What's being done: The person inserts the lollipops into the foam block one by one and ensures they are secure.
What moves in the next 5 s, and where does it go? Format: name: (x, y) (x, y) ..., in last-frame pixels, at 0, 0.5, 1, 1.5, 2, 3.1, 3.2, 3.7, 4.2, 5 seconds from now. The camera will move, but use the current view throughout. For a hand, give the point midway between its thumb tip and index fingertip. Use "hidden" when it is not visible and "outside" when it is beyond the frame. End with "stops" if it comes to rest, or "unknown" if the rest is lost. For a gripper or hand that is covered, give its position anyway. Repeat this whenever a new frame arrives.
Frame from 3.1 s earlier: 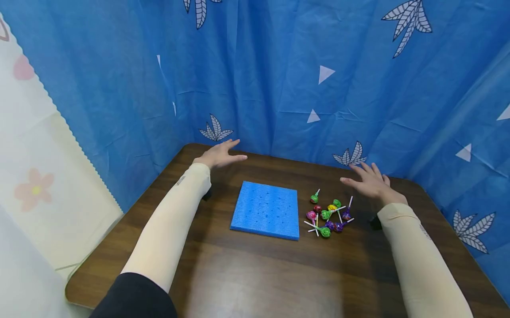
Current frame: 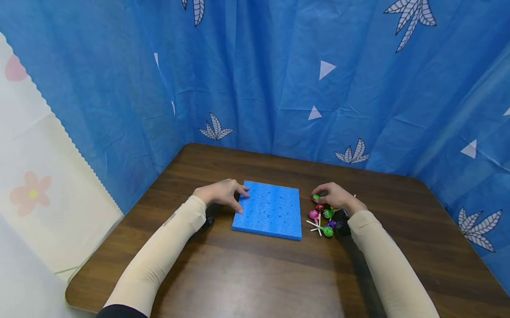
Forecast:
green lollipop: (316, 198) (316, 197) (317, 191) (311, 184) (307, 179) (291, 177) (289, 177) (279, 176) (269, 177) (261, 175)
right hand: (315, 199) (315, 198) (315, 192) (310, 184) (307, 178) (293, 172) (292, 172) (281, 172) (271, 173) (263, 171)

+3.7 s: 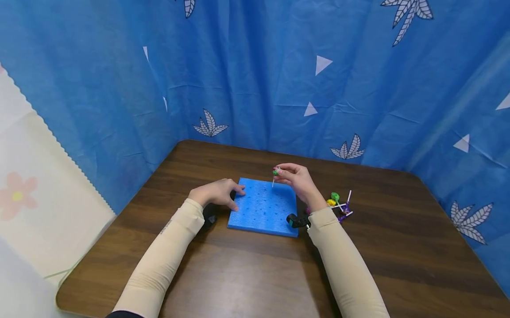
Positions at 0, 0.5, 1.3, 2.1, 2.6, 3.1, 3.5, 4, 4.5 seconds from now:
green lollipop: (275, 174) (265, 175) (257, 173) (254, 175) stops
right hand: (277, 170) (267, 170) (259, 169) (255, 171) (254, 173) (254, 175) (253, 175) (254, 175) (263, 174)

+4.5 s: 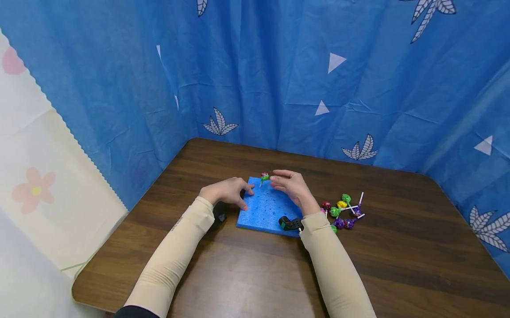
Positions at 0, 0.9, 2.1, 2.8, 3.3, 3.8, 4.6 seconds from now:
green lollipop: (346, 198) hidden (344, 197) (345, 196) (345, 194) (347, 187) (342, 178)
right hand: (273, 174) (330, 174) (349, 193) (347, 197) (348, 194) (348, 185) (344, 174)

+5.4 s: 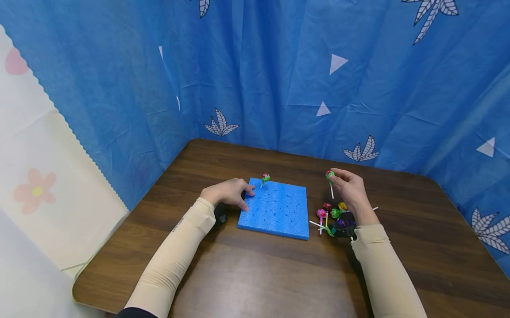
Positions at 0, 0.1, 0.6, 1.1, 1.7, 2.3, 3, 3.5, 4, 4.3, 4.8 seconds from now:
green lollipop: (330, 177) (328, 177) (317, 175) (310, 174) (299, 173) (289, 172) (283, 175) (283, 177) (282, 179) stops
right hand: (332, 173) (329, 172) (318, 172) (310, 171) (299, 170) (290, 170) (284, 173) (283, 176) (282, 177) stops

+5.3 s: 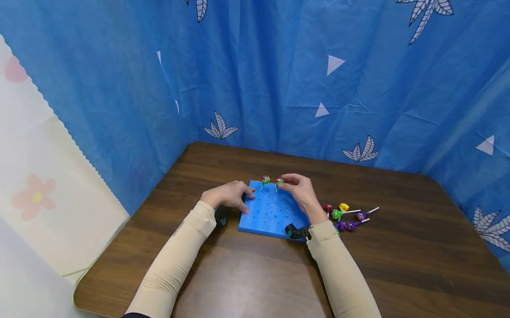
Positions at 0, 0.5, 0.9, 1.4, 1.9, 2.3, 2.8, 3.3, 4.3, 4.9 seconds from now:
red lollipop: (328, 208) (328, 208) (328, 208) (328, 208) (328, 208) (327, 205) (326, 205) (325, 208) (328, 204) (332, 197)
right hand: (280, 181) (283, 181) (300, 177) (322, 185) (323, 198) (326, 200) (325, 206) (325, 209) (327, 205) (331, 198)

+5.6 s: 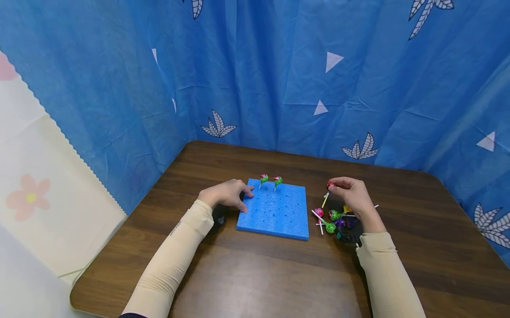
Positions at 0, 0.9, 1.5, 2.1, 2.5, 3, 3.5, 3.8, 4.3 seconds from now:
red lollipop: (331, 186) (322, 176) (315, 171) (306, 172) (302, 172) (295, 176) (292, 179) (291, 182) (290, 184)
right hand: (331, 185) (322, 175) (315, 171) (308, 169) (303, 170) (296, 174) (293, 179) (291, 181) (290, 184)

